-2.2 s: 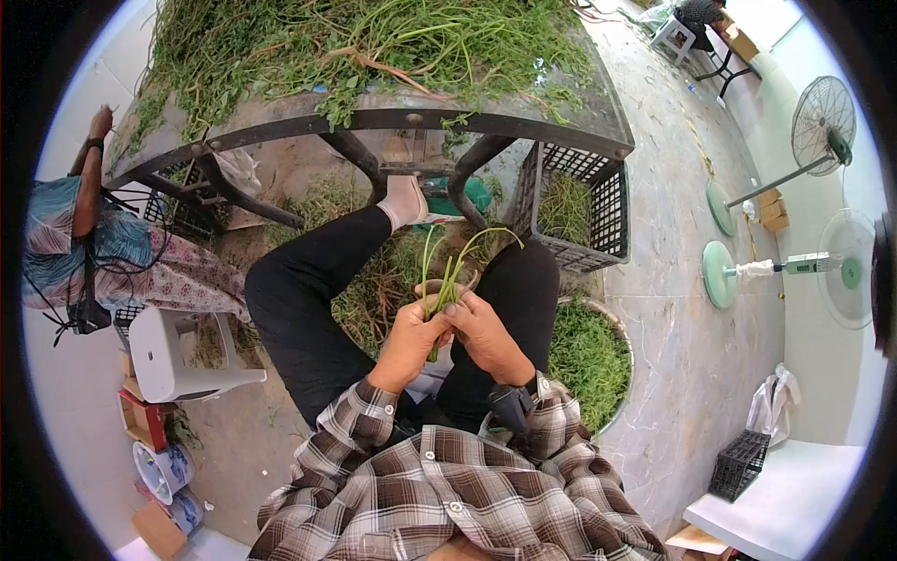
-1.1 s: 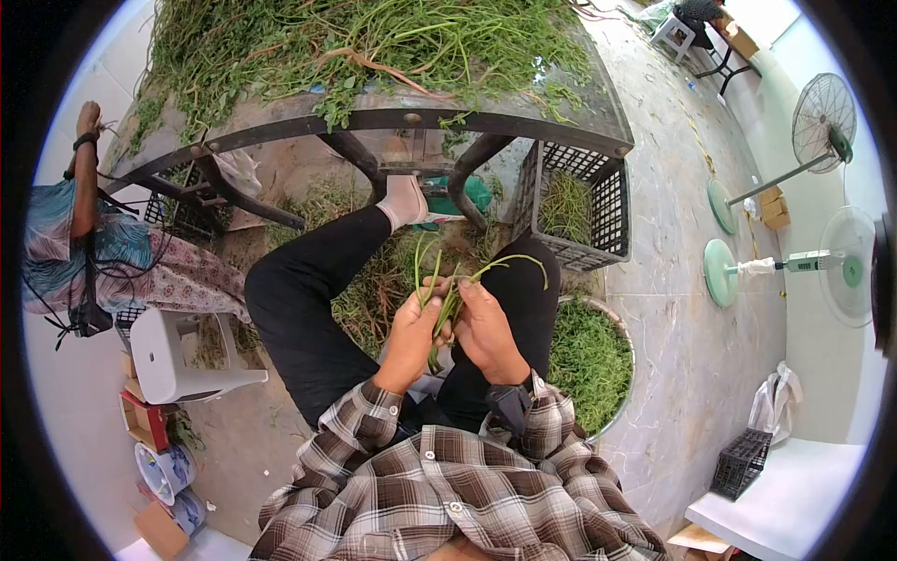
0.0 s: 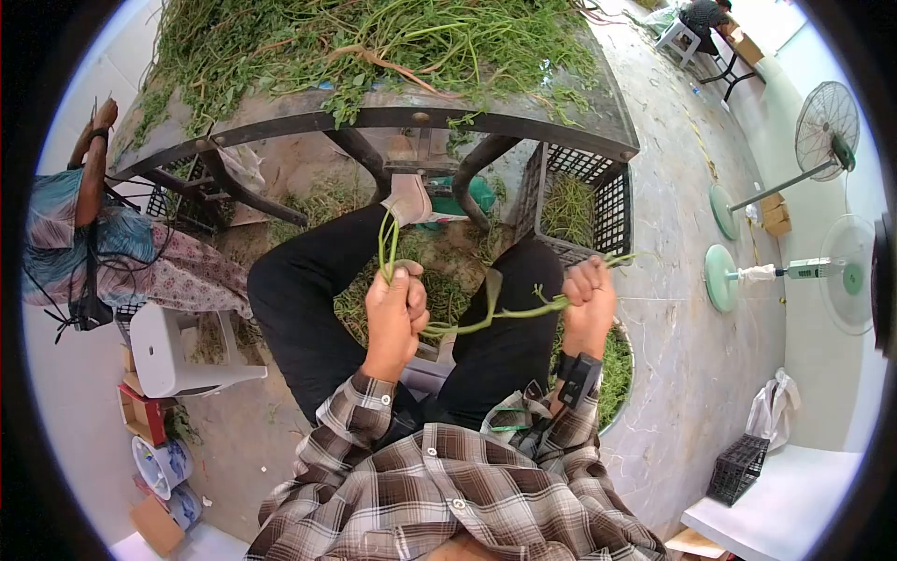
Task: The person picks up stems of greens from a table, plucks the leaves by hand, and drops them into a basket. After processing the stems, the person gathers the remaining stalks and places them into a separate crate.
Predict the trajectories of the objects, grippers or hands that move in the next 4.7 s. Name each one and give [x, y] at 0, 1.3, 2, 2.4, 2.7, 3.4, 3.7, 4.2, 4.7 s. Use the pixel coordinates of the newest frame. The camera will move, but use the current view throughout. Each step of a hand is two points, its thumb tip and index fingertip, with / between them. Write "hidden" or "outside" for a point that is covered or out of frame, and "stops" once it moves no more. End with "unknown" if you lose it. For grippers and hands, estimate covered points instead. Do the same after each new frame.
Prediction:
bare green branching stalk: [491, 317] [469, 273] [465, 291] [475, 296] [482, 297] [478, 292] stops
left hand: [397, 266]/[410, 269] [438, 289]/[446, 307] [412, 279]/[424, 296] [425, 286]/[436, 299] [437, 288]/[444, 304] [426, 281]/[435, 295] [436, 290]/[446, 300] [462, 308]/[470, 307] [458, 305]/[461, 312]
right hand: [605, 260]/[601, 263] [461, 282]/[461, 285] [461, 289]/[458, 294] [527, 260]/[520, 269] [538, 257]/[529, 264] [495, 267]/[485, 281] [516, 263]/[503, 276] [521, 263]/[508, 275] [514, 266]/[499, 278]

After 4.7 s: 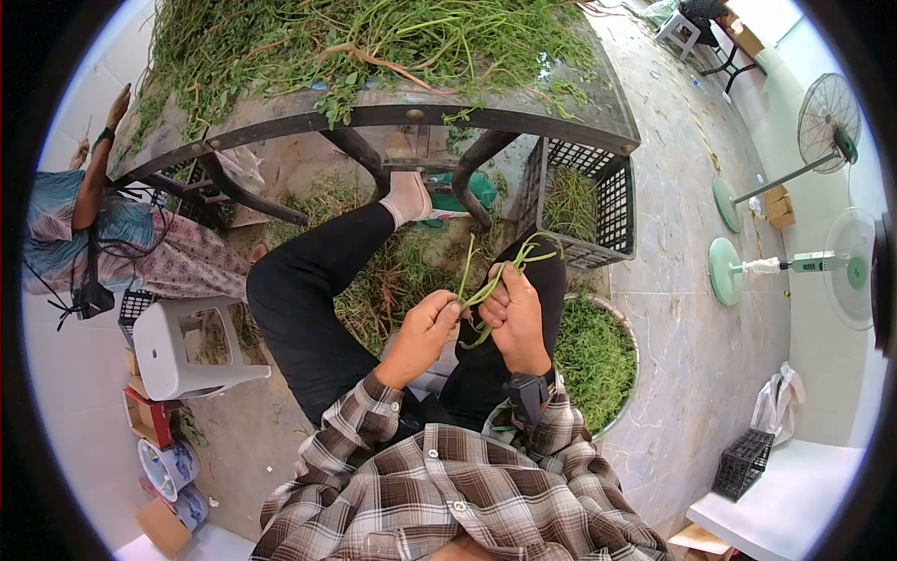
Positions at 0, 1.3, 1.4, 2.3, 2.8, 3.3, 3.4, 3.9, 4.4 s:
right hand: [513, 263]/[498, 276] [472, 283]/[454, 281] stops

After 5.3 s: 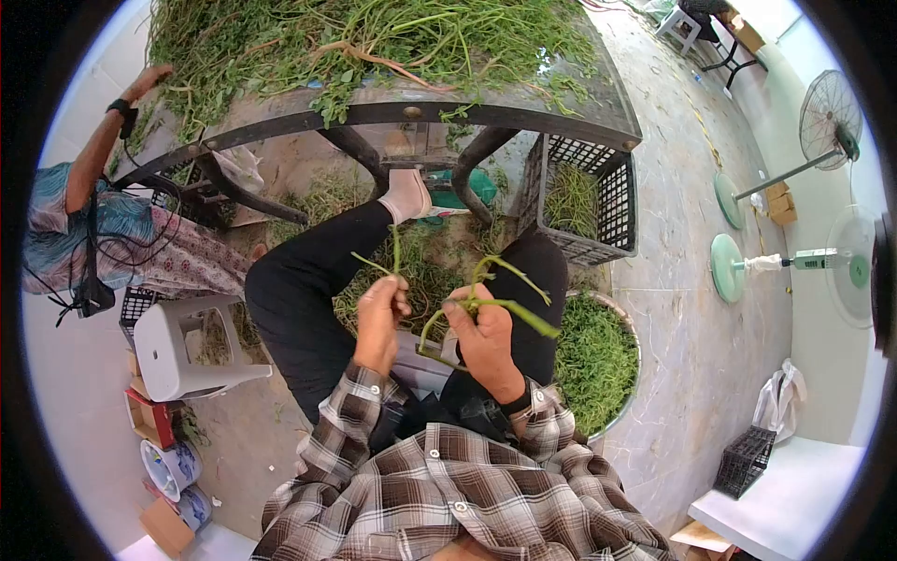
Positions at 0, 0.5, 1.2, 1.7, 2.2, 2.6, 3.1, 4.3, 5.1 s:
bare green branching stalk: [469, 300] [471, 289] [444, 264] [455, 272] [446, 267] [432, 306] [481, 294] hidden hidden
leafy greens with reddish root: [398, 43] [398, 43] [398, 43] [398, 43] [398, 43] [398, 43] [398, 43] [398, 43] outside
left hand: [392, 276]/[404, 284] [442, 294]/[459, 299] [413, 280]/[430, 285] [428, 287]/[443, 294] [419, 281]/[438, 284] [368, 263]/[384, 269] [458, 307]/[453, 327] [465, 250]/[476, 245] [434, 225]/[447, 223]
right hand: [447, 305]/[451, 303] [496, 271]/[492, 274] [479, 282]/[468, 275] [462, 287]/[457, 284] [454, 298]/[455, 298] [471, 301]/[471, 301] [471, 313]/[461, 286] [603, 137]/[588, 137] outside

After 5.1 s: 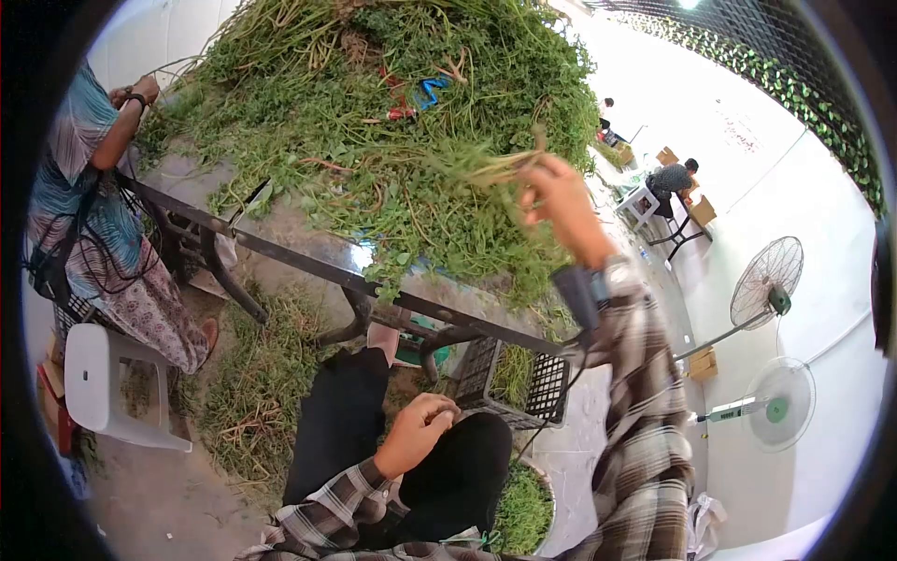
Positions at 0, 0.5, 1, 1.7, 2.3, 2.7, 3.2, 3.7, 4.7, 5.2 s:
leafy greens with reddish root: [484, 180] [577, 152] [599, 68] [681, 93] [733, 248] [561, 377] [419, 426] [408, 410] [418, 421] [413, 422]
left hand: [448, 416]/[454, 413] [452, 416]/[457, 415] [451, 412]/[458, 403] [492, 276]/[488, 258] [501, 331]/[504, 321] [476, 456]/[486, 458] [411, 435]/[416, 447] [407, 441]/[421, 433] [419, 455]/[427, 447] [411, 455]/[416, 452]
right hand: [526, 169]/[516, 166] [671, 80]/[663, 77] [697, 58]/[683, 51] [790, 100]/[779, 89] [840, 281]/[829, 265] [657, 411]/[649, 391] [440, 485]/[441, 468] [428, 492]/[422, 480] [452, 477]/[451, 464] [463, 466]/[464, 459]

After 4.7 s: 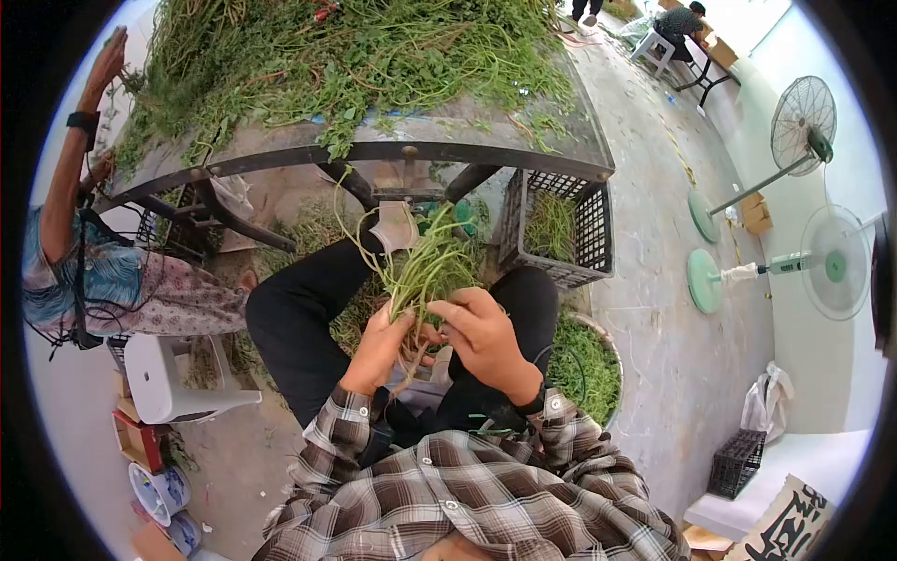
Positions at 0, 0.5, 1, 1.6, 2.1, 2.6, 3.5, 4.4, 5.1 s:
leafy greens with reddish root: [421, 278] [416, 280] [435, 282] [380, 276] [402, 277] [400, 280] [419, 290] [411, 283] [436, 293]
left hand: [411, 308]/[425, 300] [405, 311]/[414, 309] [421, 315]/[424, 303] [369, 301]/[389, 303] [373, 294]/[406, 299] [377, 295]/[409, 300] [421, 314]/[420, 311] [425, 316]/[420, 306] [442, 329]/[440, 315]
right hand: [449, 327]/[440, 308] [460, 311]/[458, 302] [514, 256]/[513, 252] [578, 222]/[572, 236] [601, 249]/[592, 259] [654, 327]/[646, 331] [507, 280]/[499, 279] [456, 310]/[449, 318] [455, 305]/[450, 307]

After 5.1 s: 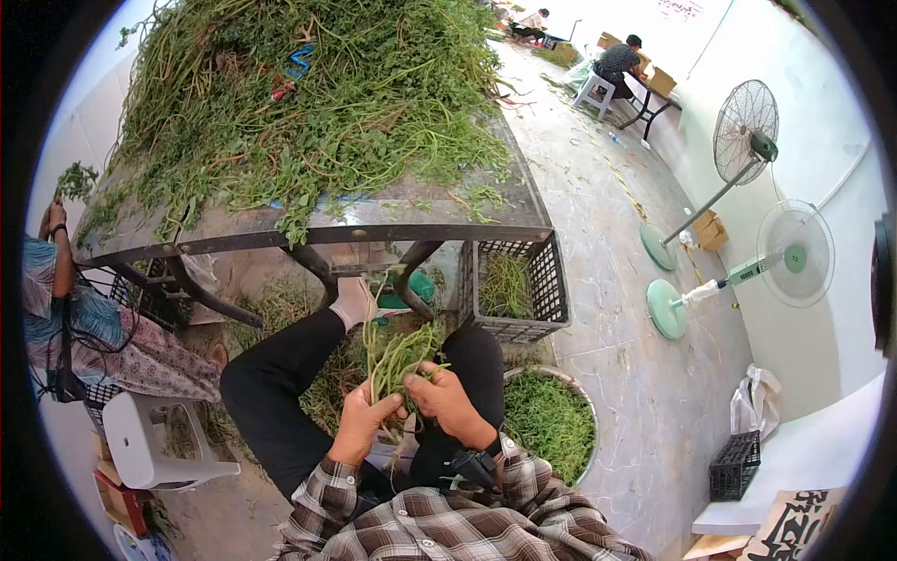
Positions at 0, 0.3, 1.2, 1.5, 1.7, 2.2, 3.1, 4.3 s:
leafy greens with reddish root: [392, 365] [397, 364] [364, 335] [360, 332] [361, 334] [376, 341] [394, 354] [358, 351]
left hand: [400, 397]/[398, 383] [402, 396]/[403, 386] [357, 366]/[365, 366] [352, 363]/[365, 359] [350, 368]/[364, 364] [364, 378]/[374, 373] [390, 390]/[391, 382] [357, 389]/[366, 398]
right hand: [410, 374]/[406, 376] [399, 381]/[394, 383] [581, 409]/[587, 405] [517, 378]/[506, 377] [429, 402]/[418, 408] [408, 365]/[413, 370] [407, 359]/[407, 371] [526, 289]/[523, 298]

